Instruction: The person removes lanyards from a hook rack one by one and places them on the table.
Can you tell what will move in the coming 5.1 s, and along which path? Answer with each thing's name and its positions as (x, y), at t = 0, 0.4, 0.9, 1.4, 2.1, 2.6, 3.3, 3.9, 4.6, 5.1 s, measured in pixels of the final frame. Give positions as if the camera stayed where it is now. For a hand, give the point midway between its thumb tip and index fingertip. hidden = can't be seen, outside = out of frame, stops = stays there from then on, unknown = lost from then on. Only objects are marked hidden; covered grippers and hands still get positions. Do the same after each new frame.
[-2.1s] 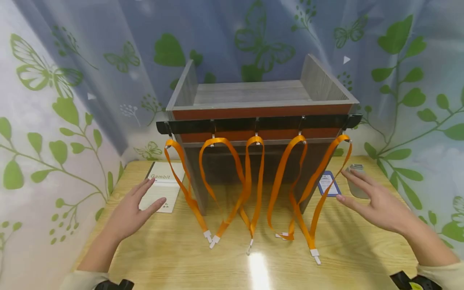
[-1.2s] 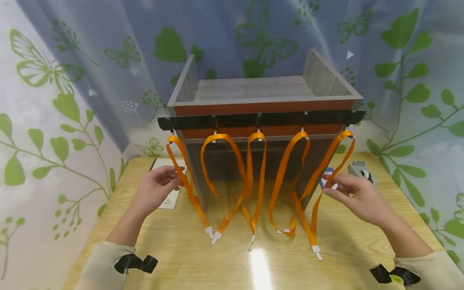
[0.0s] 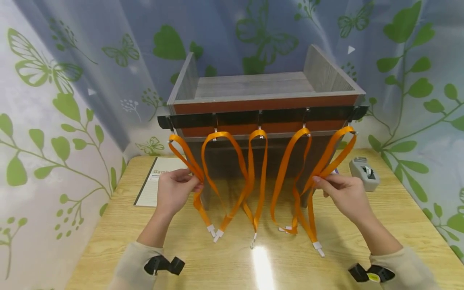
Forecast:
orange lanyard with white clip: (317, 174) (339, 160) (365, 151) (393, 162) (375, 190) (358, 204) (344, 212) (344, 213) (339, 217) (339, 217)
right hand: (311, 179) (334, 168) (366, 152) (393, 158) (376, 188) (359, 199) (342, 213) (344, 214) (341, 205) (339, 196)

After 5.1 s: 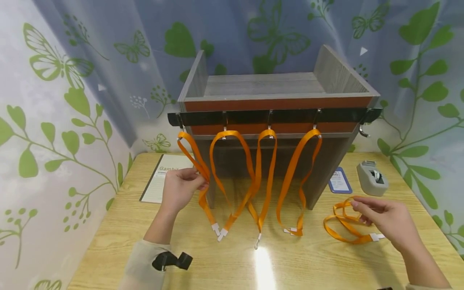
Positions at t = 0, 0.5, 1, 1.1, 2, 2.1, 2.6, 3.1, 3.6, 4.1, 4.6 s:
orange lanyard with white clip: (289, 176) (289, 176) (289, 176) (289, 176) (289, 177) (289, 177) (288, 179) (325, 162) (336, 178) (333, 203) (334, 219)
right hand: (346, 199) (333, 193) (316, 183) (314, 181) (287, 182) (285, 184) (280, 189) (314, 175) (333, 164) (336, 183) (336, 192)

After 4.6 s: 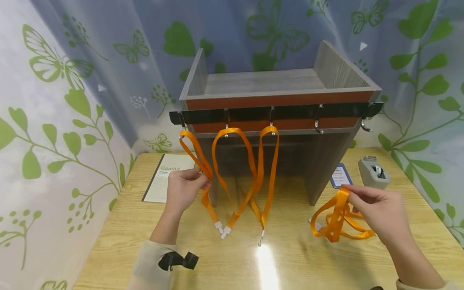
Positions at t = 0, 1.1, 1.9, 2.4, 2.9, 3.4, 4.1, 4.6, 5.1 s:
orange lanyard with white clip: (336, 215) (324, 222) (320, 220) (309, 221) stops
orange lanyard with white clip: (273, 178) (273, 178) (273, 178) (273, 178) (273, 178) (273, 178) (269, 179) (262, 178) (263, 175)
right hand: (338, 188) (323, 200) (319, 204) (318, 197) (308, 192) (287, 185) (266, 180) (260, 180) (261, 182)

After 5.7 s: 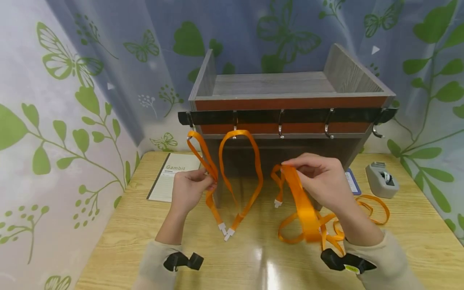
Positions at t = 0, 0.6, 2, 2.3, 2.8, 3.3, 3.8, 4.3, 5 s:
orange lanyard with white clip: (297, 189) (294, 191) (283, 214) (282, 218) (276, 226) stops
right hand: (282, 168) (287, 173) (286, 202) (285, 206) (280, 212) (278, 209) (280, 200) (289, 187) (321, 181)

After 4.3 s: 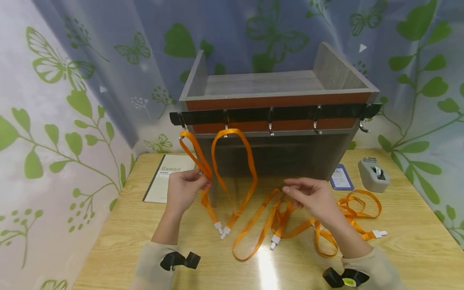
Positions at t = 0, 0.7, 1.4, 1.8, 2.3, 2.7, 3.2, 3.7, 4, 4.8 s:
orange lanyard with white clip: (254, 172) (254, 172) (254, 172) (254, 172) (254, 172) (253, 171) (249, 172) (249, 166) (245, 167) (227, 157)
orange lanyard with white clip: (207, 172) (206, 173) (205, 174) (197, 179) stops
left hand: (208, 172) (207, 171) (207, 173) (194, 178) (206, 169) (225, 169) (245, 164) (256, 170) (252, 173) (236, 166)
right hand: (282, 184) (313, 177) (324, 172) stops

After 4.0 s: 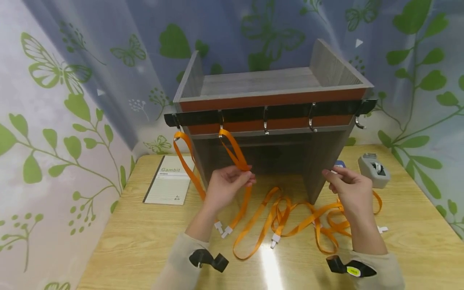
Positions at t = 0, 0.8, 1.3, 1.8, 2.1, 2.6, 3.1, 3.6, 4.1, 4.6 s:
orange lanyard with white clip: (244, 167) (224, 156) (225, 178) (231, 197) (235, 208) (241, 212) (240, 218) (243, 225) (239, 230) (239, 230)
left hand: (250, 172) (233, 166) (224, 168) (229, 181) (231, 189) (234, 193) (232, 202) (234, 206) (233, 210) (220, 196)

